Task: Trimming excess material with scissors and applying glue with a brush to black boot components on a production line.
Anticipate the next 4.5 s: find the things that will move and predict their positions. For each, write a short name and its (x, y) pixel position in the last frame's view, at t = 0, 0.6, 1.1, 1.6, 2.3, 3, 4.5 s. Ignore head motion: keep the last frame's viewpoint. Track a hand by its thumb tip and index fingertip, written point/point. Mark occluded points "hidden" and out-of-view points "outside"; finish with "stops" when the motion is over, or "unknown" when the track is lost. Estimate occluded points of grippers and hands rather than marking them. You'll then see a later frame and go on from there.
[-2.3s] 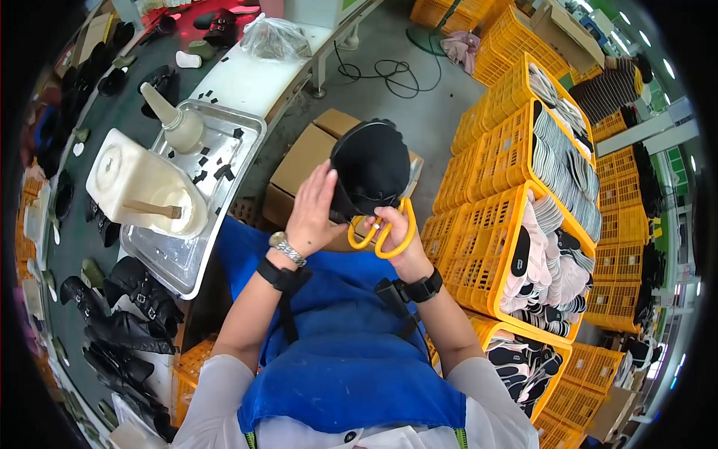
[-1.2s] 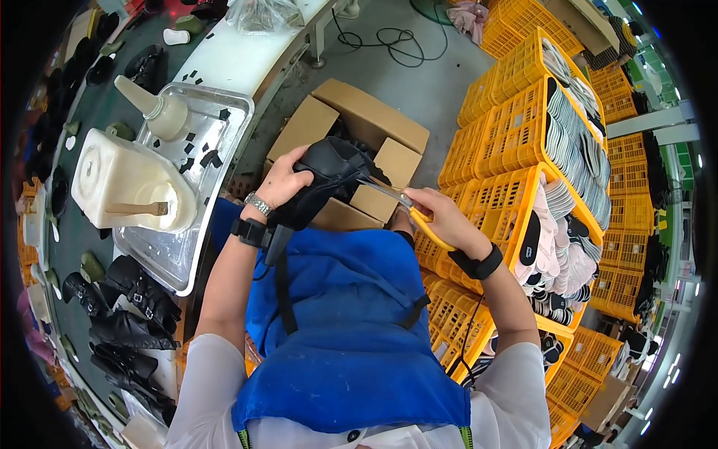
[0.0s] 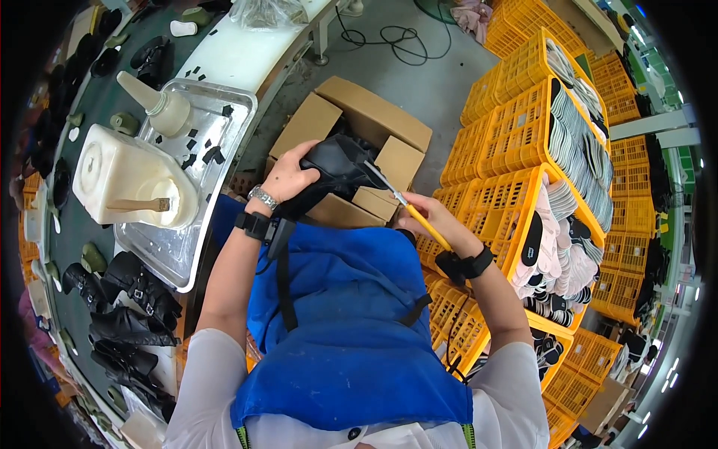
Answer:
yellow-handled scissors: (406, 205) (402, 212) (410, 195) (406, 186) (374, 169) (385, 174) (421, 202)
black buckled boot upper: (331, 172) (332, 172) (326, 165) (90, 337) (125, 334) stops
black buckled boot upper: (131, 328) (131, 328) (131, 328) (131, 328) (133, 339) (103, 337) (322, 213)
left hand: (314, 172)/(318, 143) (310, 175)/(317, 143) (305, 173)/(306, 140) (117, 360)/(96, 371) (132, 370)/(118, 384) (119, 396)/(109, 384) (318, 211)/(330, 194)
right hand: (400, 224)/(393, 203) (394, 232)/(386, 210) (398, 206)/(392, 188) (395, 178)/(395, 166) (358, 164)/(358, 151) (370, 169)/(368, 155) (422, 215)/(408, 189)

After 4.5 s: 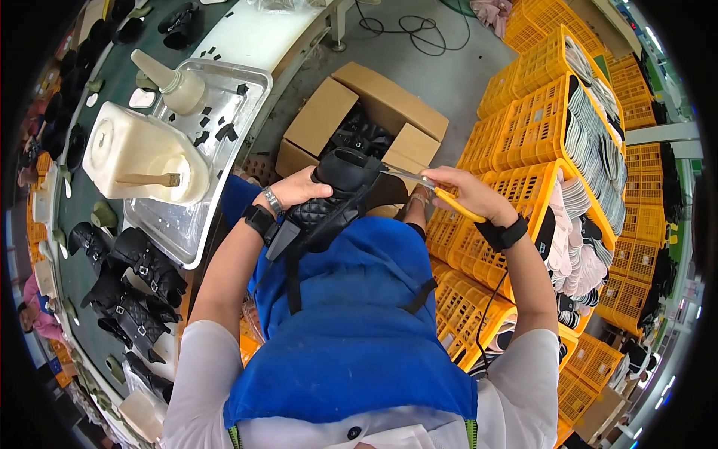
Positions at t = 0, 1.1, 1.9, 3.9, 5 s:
yellow-handled scissors: (435, 189) (422, 199) (445, 180) (396, 178) (447, 182)
black buckled boot upper: (334, 196) (341, 196) (329, 205) (144, 283) (144, 283)
black buckled boot upper: hidden hidden hidden (257, 185) (345, 173)
left hand: (330, 192)/(344, 176) (335, 190)/(347, 182) (265, 286)/(266, 216) (181, 275)/(175, 252) (327, 175)/(331, 163)
right hand: (436, 201)/(423, 175) (421, 215)/(413, 191) (431, 170)/(429, 160) (391, 149)/(373, 141) (445, 191)/(440, 163)

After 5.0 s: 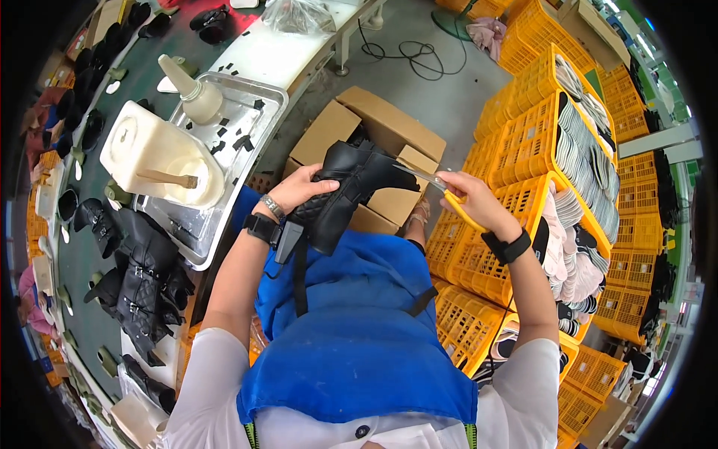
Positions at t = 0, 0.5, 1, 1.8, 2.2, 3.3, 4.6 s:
yellow-handled scissors: (445, 192) (432, 200) (420, 205) (418, 207) (435, 176) (390, 159) (422, 209)
black buckled boot upper: (350, 189) (349, 199) (352, 198) (352, 199) (348, 190) (144, 273) (144, 273)
black buckled boot upper: hidden hidden hidden hidden hidden (125, 333) (312, 195)
left hand: (337, 185)/(340, 176) (338, 197)/(344, 183) (340, 200)/(347, 188) (340, 201)/(343, 185) (332, 195)/(334, 181) (127, 332)/(122, 332) (274, 190)/(295, 179)
right hand: (444, 200)/(439, 175) (433, 211)/(422, 187) (417, 222)/(410, 198) (415, 221)/(410, 197) (422, 188)/(421, 171) (375, 163)/(375, 154) (383, 229)/(403, 187)

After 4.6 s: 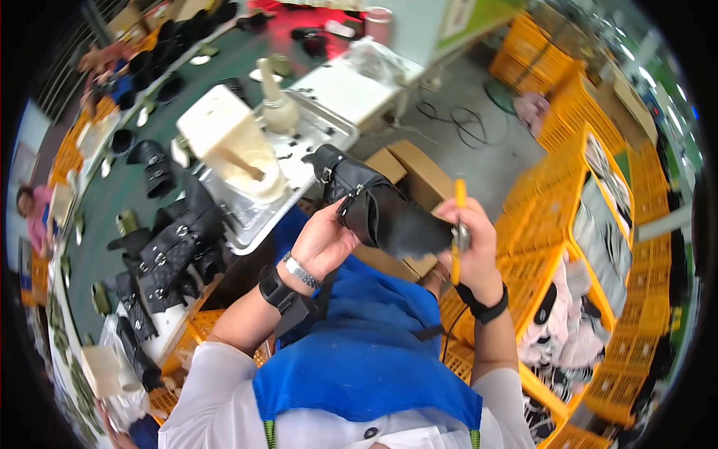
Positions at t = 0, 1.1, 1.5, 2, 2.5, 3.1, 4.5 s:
yellow-handled scissors: (459, 233) (450, 228) (462, 243) (450, 255) (443, 258) (440, 253) (357, 106)
black buckled boot upper: (376, 208) (402, 211) (378, 210) (391, 204) (389, 206) (389, 209) (95, 343)
left hand: (342, 198)/(362, 194) (385, 228)/(377, 182) (374, 208)/(365, 188) (382, 213)/(368, 183) (381, 217)/(368, 185) (381, 218)/(373, 185) (103, 349)/(92, 357)
right hand: (425, 246)/(449, 213) (438, 210)/(438, 208) (453, 254)/(456, 226) (444, 271)/(445, 246) (432, 274)/(435, 255) (427, 267)/(431, 248) (364, 106)/(362, 95)

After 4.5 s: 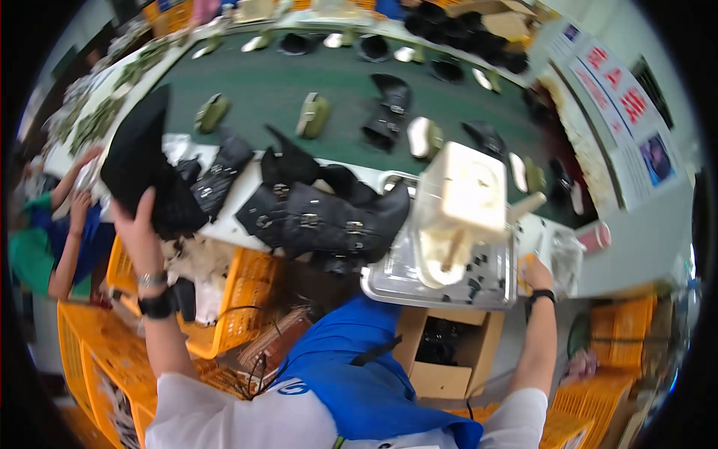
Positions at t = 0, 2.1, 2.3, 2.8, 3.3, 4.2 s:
black buckled boot upper: (148, 168) (215, 173) stops
left hand: (150, 190)/(129, 174) (315, 322)/(321, 310) (316, 317)/(325, 306) (309, 329)/(315, 320) (317, 303)/(320, 298) (279, 292)/(286, 281)
right hand: (526, 270)/(532, 260) (431, 389)/(431, 386) (427, 386)/(430, 384) (431, 362)/(423, 366) (399, 373)/(399, 374) (417, 363)/(416, 365)

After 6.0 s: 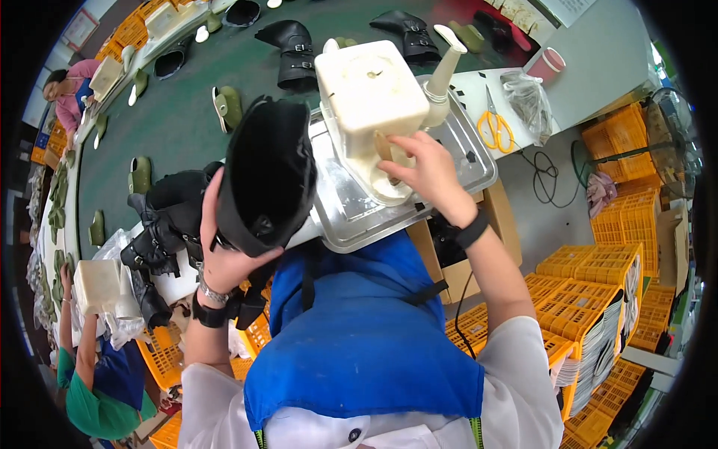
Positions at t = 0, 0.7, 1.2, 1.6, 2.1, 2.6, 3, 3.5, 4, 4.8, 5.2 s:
wooden glue brush: (386, 155) (446, 162) (428, 149) (426, 175) (400, 137) (374, 113) (385, 131) (379, 90) (416, 116) (446, 153) (410, 97)
black buckled boot upper: (264, 180) (303, 242) (309, 248) (313, 253) (322, 239) (327, 210) (314, 195) (336, 214) (307, 173) (298, 149) (324, 158)
left hand: (277, 250)/(225, 175) (265, 277)/(299, 236) unknown
right hand: (389, 164)/(397, 145) (436, 154)/(441, 156) (430, 149)/(415, 138) (414, 187)/(407, 175) (381, 146)/(380, 140) (361, 125)/(370, 128) (374, 143)/(381, 144) (360, 97)/(364, 100) (399, 119)/(396, 121) (434, 150)/(434, 155) (399, 94)/(392, 94)

